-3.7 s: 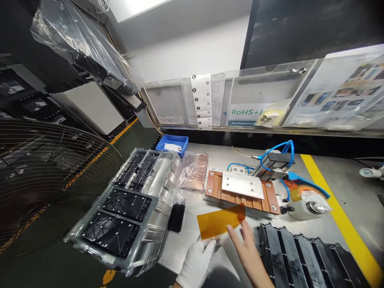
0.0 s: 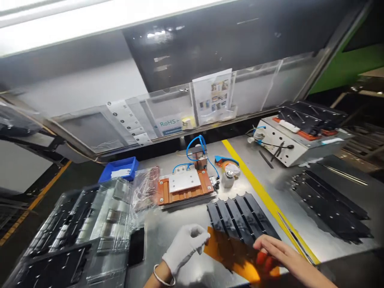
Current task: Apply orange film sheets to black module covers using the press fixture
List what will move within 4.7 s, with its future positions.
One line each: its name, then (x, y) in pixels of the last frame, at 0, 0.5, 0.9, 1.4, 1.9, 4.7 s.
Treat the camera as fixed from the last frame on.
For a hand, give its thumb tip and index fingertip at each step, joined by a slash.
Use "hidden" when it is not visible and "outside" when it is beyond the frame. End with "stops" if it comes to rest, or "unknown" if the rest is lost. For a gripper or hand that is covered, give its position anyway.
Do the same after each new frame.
orange film sheet: (237, 256) (179, 210) (183, 184) (183, 182) (184, 182) hidden
left hand: (211, 237)/(209, 245) (160, 207)/(159, 213) (169, 185)/(166, 190) (170, 183)/(166, 188) (170, 184)/(168, 187) (180, 193)/(182, 190)
right hand: (259, 236)/(253, 251) (195, 200)/(202, 210) (193, 177)/(200, 183) (192, 174)/(199, 178) (200, 173)/(207, 177) (218, 201)/(216, 201)

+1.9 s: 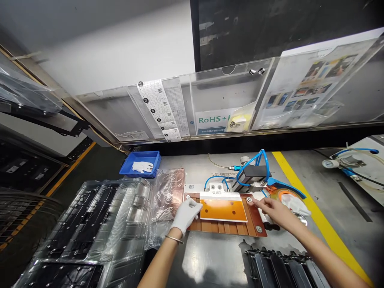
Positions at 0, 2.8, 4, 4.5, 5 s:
black module cover: (255, 270) (255, 270) (220, 204) (224, 246) (225, 281)
left hand: (201, 204)/(198, 208) (221, 233)/(219, 221) (204, 209)/(201, 206) (198, 246)/(193, 236) (183, 255)/(189, 238)
right hand: (251, 204)/(260, 213) (295, 281)/(280, 267) unknown

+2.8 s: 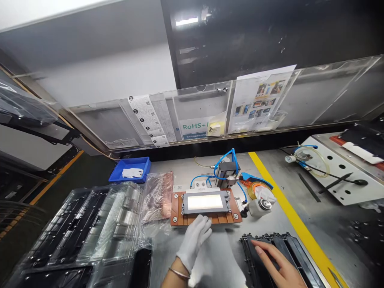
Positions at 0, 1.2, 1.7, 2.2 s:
black module cover: (206, 202) (206, 200) (209, 236) (207, 262)
left hand: (203, 221)/(203, 214) (189, 204)/(187, 203) (184, 236)/(180, 230) (170, 244)/(176, 231)

